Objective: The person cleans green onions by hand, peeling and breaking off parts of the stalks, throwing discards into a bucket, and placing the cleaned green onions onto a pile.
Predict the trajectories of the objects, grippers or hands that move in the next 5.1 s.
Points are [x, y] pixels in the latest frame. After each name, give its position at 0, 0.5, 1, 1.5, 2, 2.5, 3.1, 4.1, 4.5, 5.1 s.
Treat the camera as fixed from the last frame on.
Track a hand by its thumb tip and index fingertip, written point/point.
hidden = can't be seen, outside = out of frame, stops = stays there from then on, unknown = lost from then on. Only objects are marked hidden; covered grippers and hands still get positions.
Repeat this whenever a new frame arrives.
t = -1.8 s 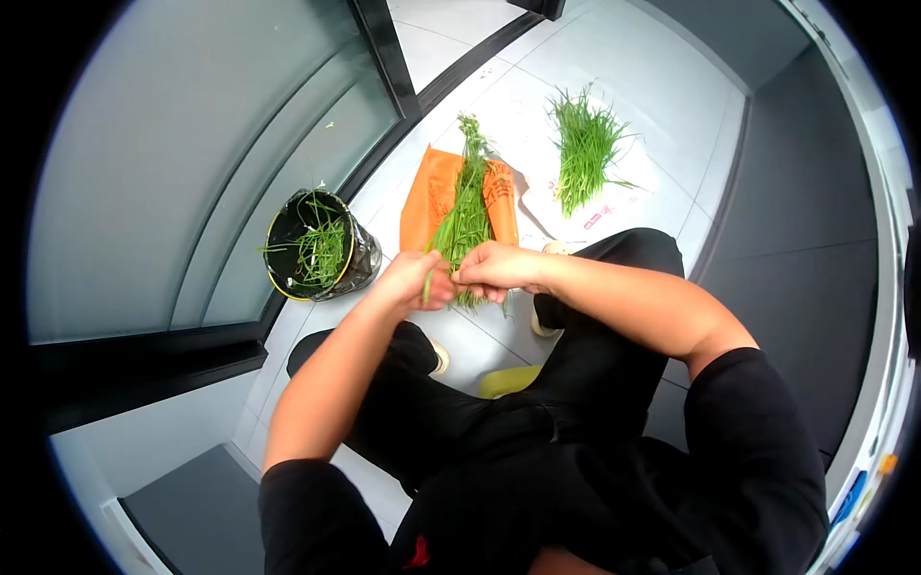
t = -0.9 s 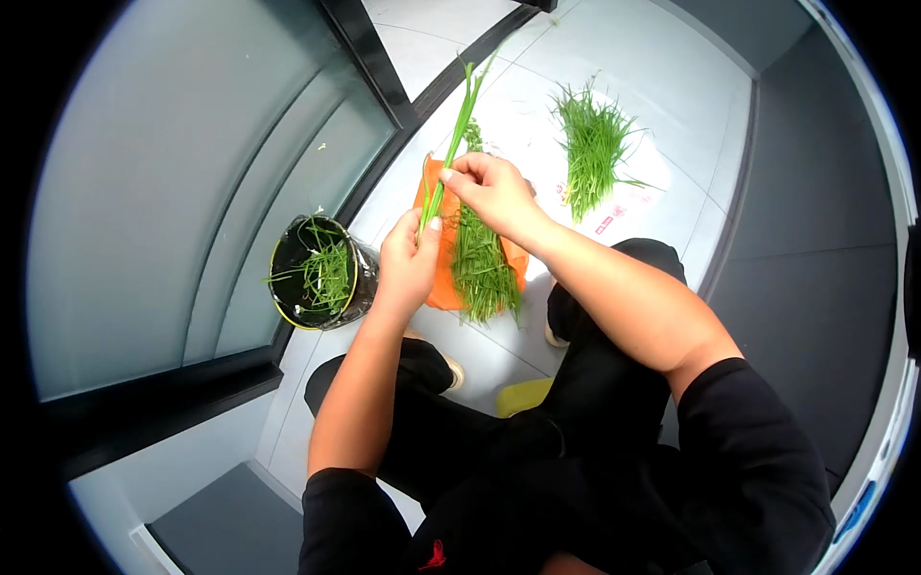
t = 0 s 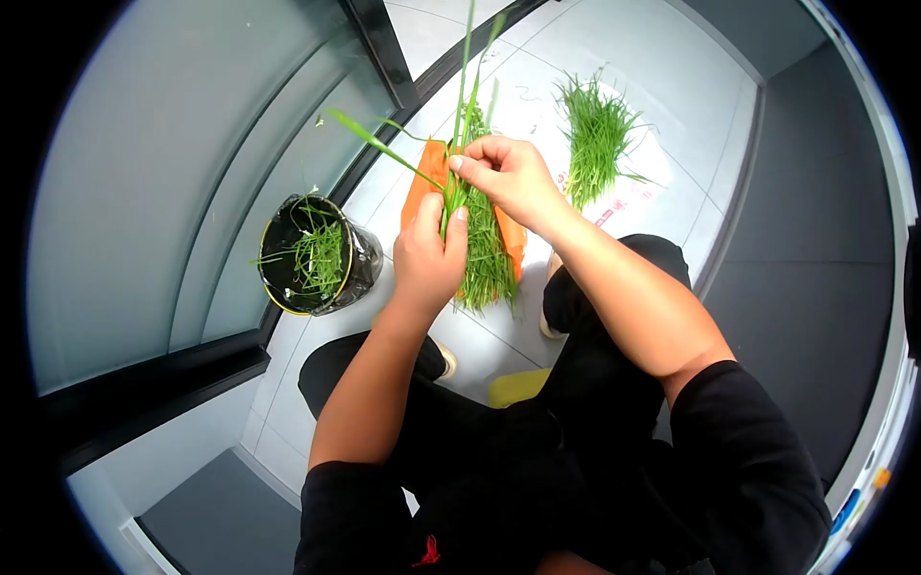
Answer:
green onion with long leaves: [453, 184] [446, 169] [457, 163] [370, 186] [395, 175] [344, 206] [351, 204] [381, 193] [356, 194] [410, 183]
thin flowering stalk: hidden hidden hidden [499, 139] [516, 126] [493, 161] [398, 228] [423, 207] [411, 249] [407, 235]
left hand: [458, 213]/[450, 212] [433, 199]/[453, 202] [455, 207]/[463, 211] [383, 192]/[399, 190] [414, 194]/[425, 196] [374, 213]/[378, 225] [369, 198]/[392, 192] [398, 208]/[417, 205] [369, 200]/[392, 193] [421, 208]/[433, 214]
right hand: [453, 166]/[467, 171] [479, 152]/[491, 150] [448, 174]/[467, 190] [482, 147]/[496, 170] [496, 136]/[488, 151] [481, 178]/[488, 178] [432, 284]/[449, 295] [435, 217]/[436, 205] [417, 246]/[424, 253] [423, 247]/[425, 236]

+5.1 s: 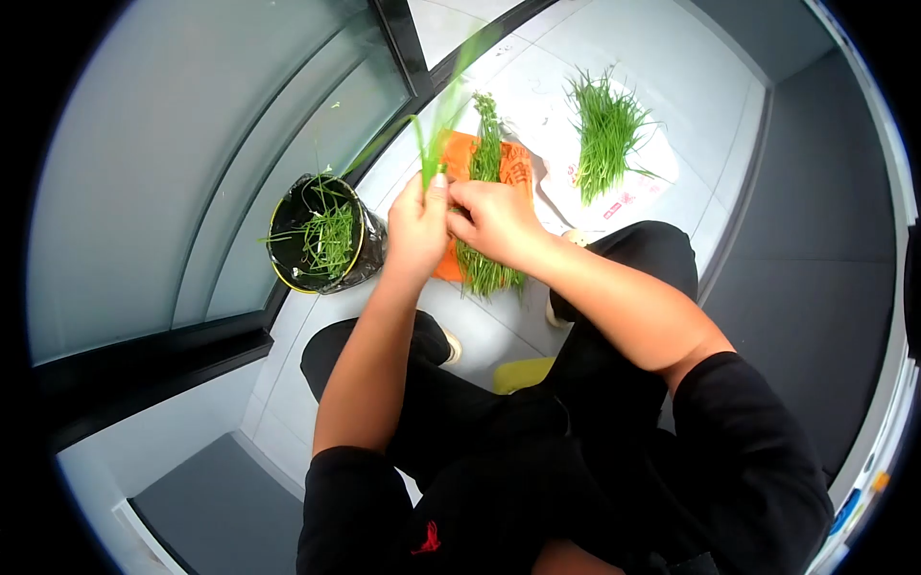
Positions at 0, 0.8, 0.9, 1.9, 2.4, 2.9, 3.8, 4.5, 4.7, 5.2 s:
green onion with long leaves: [430, 155] [387, 159] [356, 164] [444, 114] [557, 75] [545, 74] [608, 151] hidden hidden hidden
thin flowering stalk: [425, 206] [422, 188] [414, 182] hidden hidden hidden hidden hidden hidden hidden
left hand: [440, 179]/[451, 187] [395, 174]/[407, 155] [366, 174]/[385, 153] [420, 168]/[434, 207] [454, 150]/[474, 159] [529, 150]/[536, 163] [459, 268]/[454, 270] [457, 219]/[446, 231] [441, 170]/[446, 186] [459, 184]/[461, 203]
right hand: [442, 216]/[443, 206] [416, 201]/[411, 189] [411, 183]/[403, 188] [416, 120]/[423, 146] [543, 54]/[537, 84] [525, 91]/[538, 111] [604, 168]/[616, 174] [560, 112]/[563, 112] [532, 198]/[541, 202] [486, 120]/[482, 145]

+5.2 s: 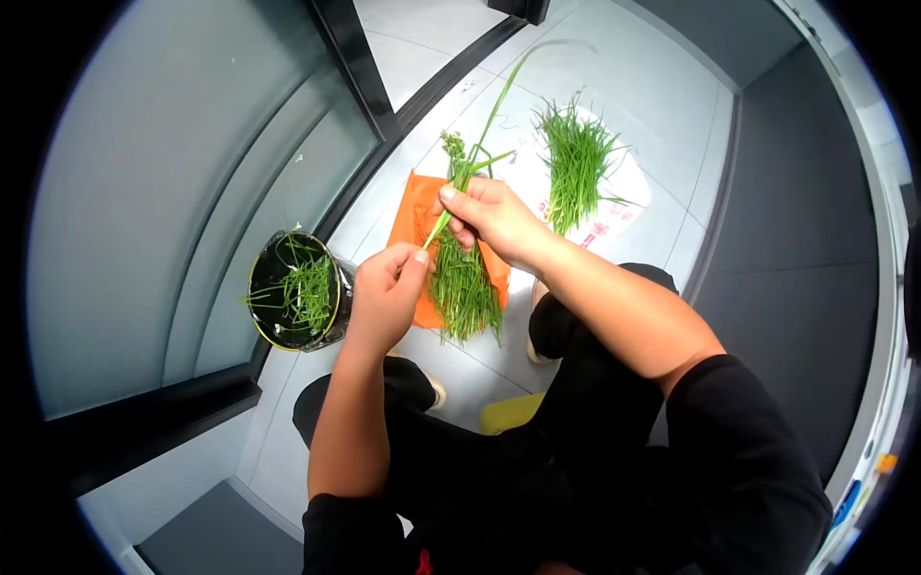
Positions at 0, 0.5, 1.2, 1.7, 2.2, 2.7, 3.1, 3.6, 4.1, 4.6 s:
slender green onion: [460, 180] [596, 68] [563, 169] hidden hidden hidden hidden hidden hidden hidden
green onion with several leaves: hidden hidden hidden hidden hidden [431, 182] [458, 154] [440, 162] [407, 202] [408, 201]
left hand: [422, 256]/[426, 273] [428, 245]/[420, 266] [290, 301]/[272, 299] [357, 262]/[354, 250] [378, 280]/[375, 269] [420, 251]/[424, 239] [406, 218]/[412, 229] [296, 242]/[294, 235] [353, 219]/[359, 221] [251, 283]/[247, 296]
right hand: [444, 188]/[442, 213] [585, 66]/[586, 86] [554, 168]/[560, 169] [501, 331]/[505, 334] [455, 303]/[458, 308] [413, 216]/[424, 229] [444, 156]/[445, 180] [423, 176]/[428, 193] [396, 235]/[419, 249] [397, 236]/[412, 251]

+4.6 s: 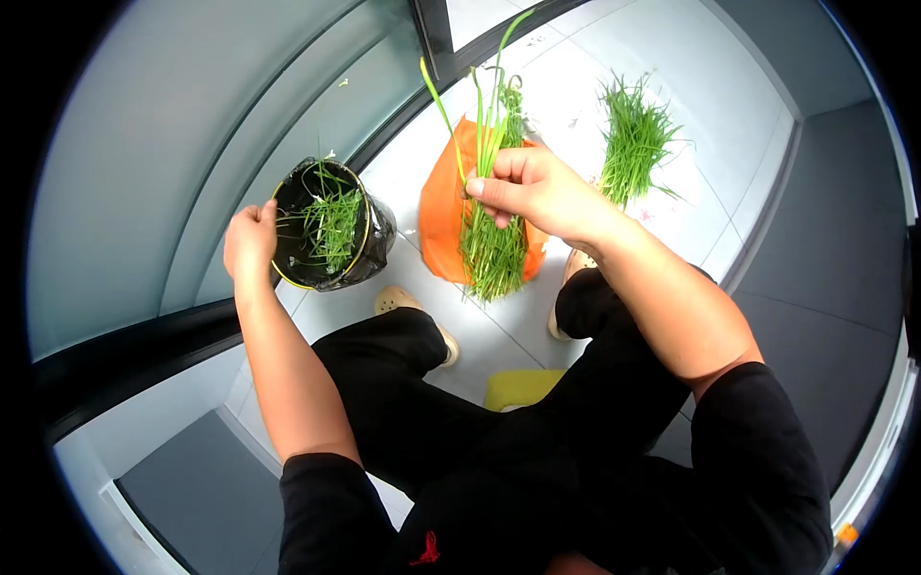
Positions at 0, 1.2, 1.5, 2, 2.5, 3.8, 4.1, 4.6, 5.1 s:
green onion with several leaves: [486, 147] [487, 144] [492, 144] [478, 147] [465, 150] [469, 139] [471, 142] [427, 148] [406, 135]
left hand: [270, 212]/[264, 227] [278, 213]/[268, 222] [282, 222]/[277, 218] [287, 210]/[285, 226] [408, 169]/[416, 164] [280, 182]/[265, 196] [311, 189]/[297, 174] [411, 133]/[438, 132] [355, 111]/[369, 103]
right hand: [467, 185]/[479, 205] [479, 175]/[488, 197] [486, 174]/[497, 196] unknown

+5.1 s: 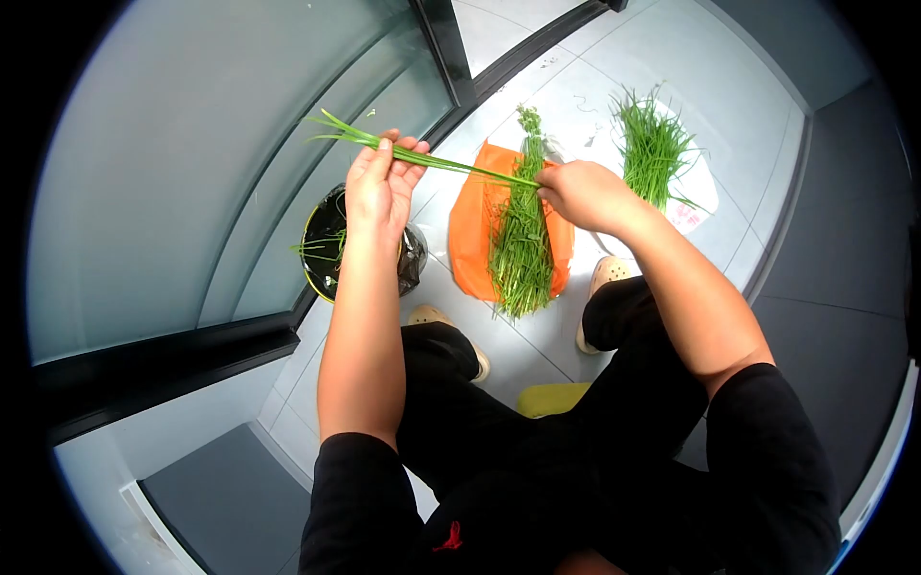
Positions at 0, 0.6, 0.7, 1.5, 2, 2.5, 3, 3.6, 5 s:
green onion with several leaves: [432, 161] [470, 138] [477, 140] [512, 163] [504, 171] [604, 119] [659, 169] hidden hidden
left hand: [385, 141]/[397, 134] [379, 148]/[379, 150] [384, 156]/[383, 159] [342, 207]/[340, 204] [463, 172]/[485, 189] [535, 162]/[534, 178] [522, 187]/[527, 195] [518, 277]/[508, 276] [499, 209]/[501, 215]
right hand: [545, 195]/[548, 192] [605, 141]/[604, 136] [608, 136]/[608, 132] [576, 164]/[578, 162] [589, 140]/[586, 142] [675, 92]/[667, 90] [656, 185]/[653, 186] [641, 216]/[642, 224] [521, 162]/[510, 181]

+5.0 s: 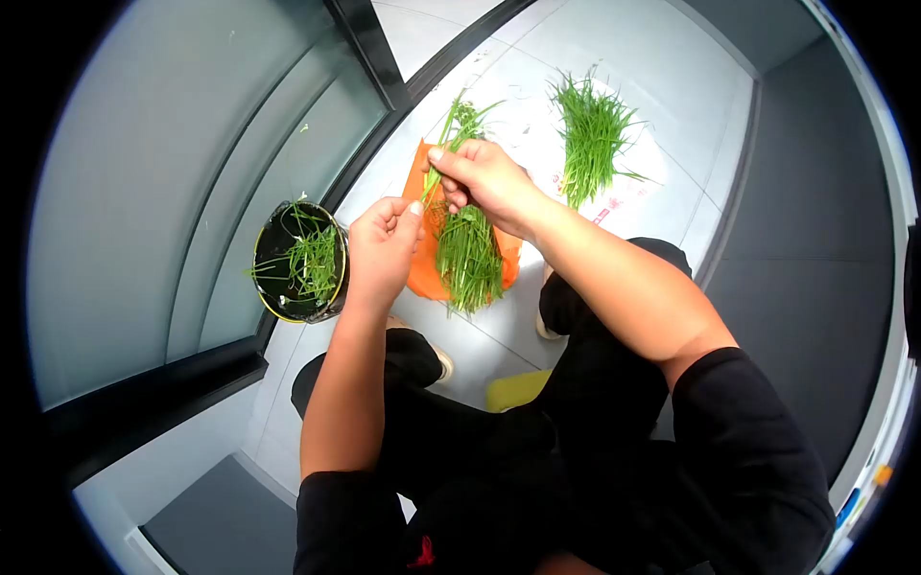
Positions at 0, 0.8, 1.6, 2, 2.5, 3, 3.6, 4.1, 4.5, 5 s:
green onion with thin leaves: [440, 147] [501, 94] [451, 143] [486, 110] [426, 156] [435, 148] [441, 134] [546, 37] [551, 76] [448, 138]
left hand: [417, 206]/[422, 211] [327, 193]/[329, 173] [396, 191]/[401, 193] [290, 190]/[290, 203] [340, 208]/[337, 183] [406, 208]/[421, 214] [436, 172]/[447, 175] [501, 199]/[503, 209] [487, 179]/[491, 173] [433, 168]/[439, 177]
right hand: [432, 155]/[426, 176] [490, 95]/[482, 110] [437, 150]/[449, 170] [472, 120]/[460, 130] [412, 183]/[417, 199] [417, 163]/[430, 184] [445, 169]/[435, 188] [545, 52]/[535, 57] [563, 85]/[555, 98] [463, 154]/[452, 177]

